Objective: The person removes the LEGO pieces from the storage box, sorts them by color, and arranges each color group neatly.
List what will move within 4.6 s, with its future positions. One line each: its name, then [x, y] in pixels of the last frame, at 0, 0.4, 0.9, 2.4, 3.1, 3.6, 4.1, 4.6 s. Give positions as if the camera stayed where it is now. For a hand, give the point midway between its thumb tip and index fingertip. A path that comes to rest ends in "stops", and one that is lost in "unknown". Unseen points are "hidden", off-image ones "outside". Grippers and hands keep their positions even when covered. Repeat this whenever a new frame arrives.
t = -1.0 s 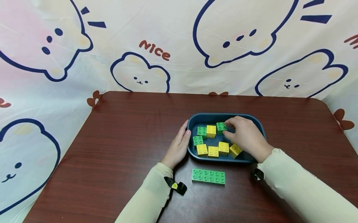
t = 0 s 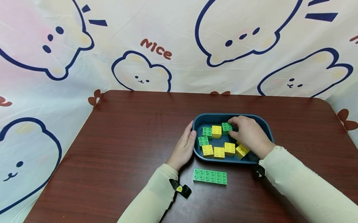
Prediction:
green square LEGO brick: [227, 128] [228, 128] [231, 131] [238, 177] [235, 179] stops
right hand: [225, 128] [226, 128] [230, 131] [237, 180] [232, 182] stops

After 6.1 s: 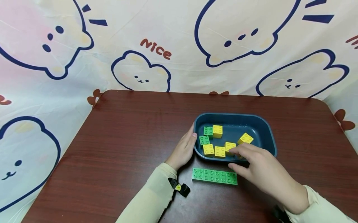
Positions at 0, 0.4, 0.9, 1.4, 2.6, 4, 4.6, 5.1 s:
green square LEGO brick: [208, 132] [208, 132] [208, 132] [208, 132] [208, 132] [212, 130] [222, 137] [232, 146]
right hand: [224, 160] [219, 151] [214, 143] [207, 140] [206, 132] [212, 131] [222, 139] [232, 148]

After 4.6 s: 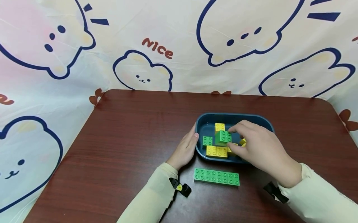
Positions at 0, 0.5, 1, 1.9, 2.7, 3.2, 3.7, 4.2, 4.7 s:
green square LEGO brick: [224, 138] [234, 147] [238, 156] [248, 175] [249, 179] [248, 179] [247, 181] stops
right hand: [224, 139] [235, 149] [240, 161] [249, 178] [249, 182] [246, 182] [245, 182] [243, 183] [244, 179]

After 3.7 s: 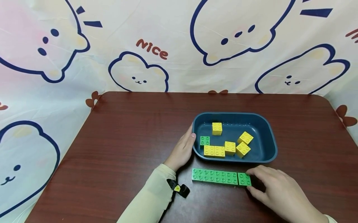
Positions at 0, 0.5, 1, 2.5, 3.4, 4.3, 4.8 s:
right hand: [243, 181] [241, 182] [242, 178] [210, 153] [206, 141] [201, 140] [202, 140]

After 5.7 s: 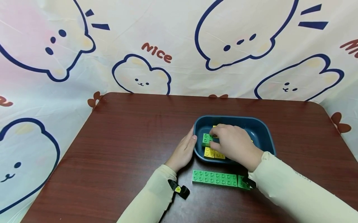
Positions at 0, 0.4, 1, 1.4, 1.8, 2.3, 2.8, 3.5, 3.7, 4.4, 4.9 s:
green square LEGO brick: [208, 139] [213, 141] [223, 145] [232, 152] [241, 163] [252, 174] [259, 178] [260, 186] [259, 185] [256, 185] [256, 184]
right hand: [206, 139] [212, 139] [223, 145] [233, 153] [241, 165] [253, 176] [260, 184] [261, 189] [259, 189] [255, 189] [253, 188]

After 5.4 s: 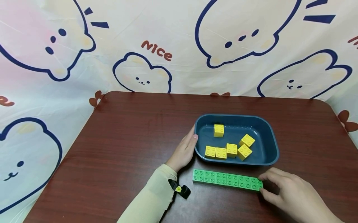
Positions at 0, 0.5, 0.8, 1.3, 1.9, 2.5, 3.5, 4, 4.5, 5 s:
right hand: [254, 186] [253, 185] [254, 180] [251, 166] [228, 153] [215, 152] [209, 152] [210, 150] [213, 148] [215, 153]

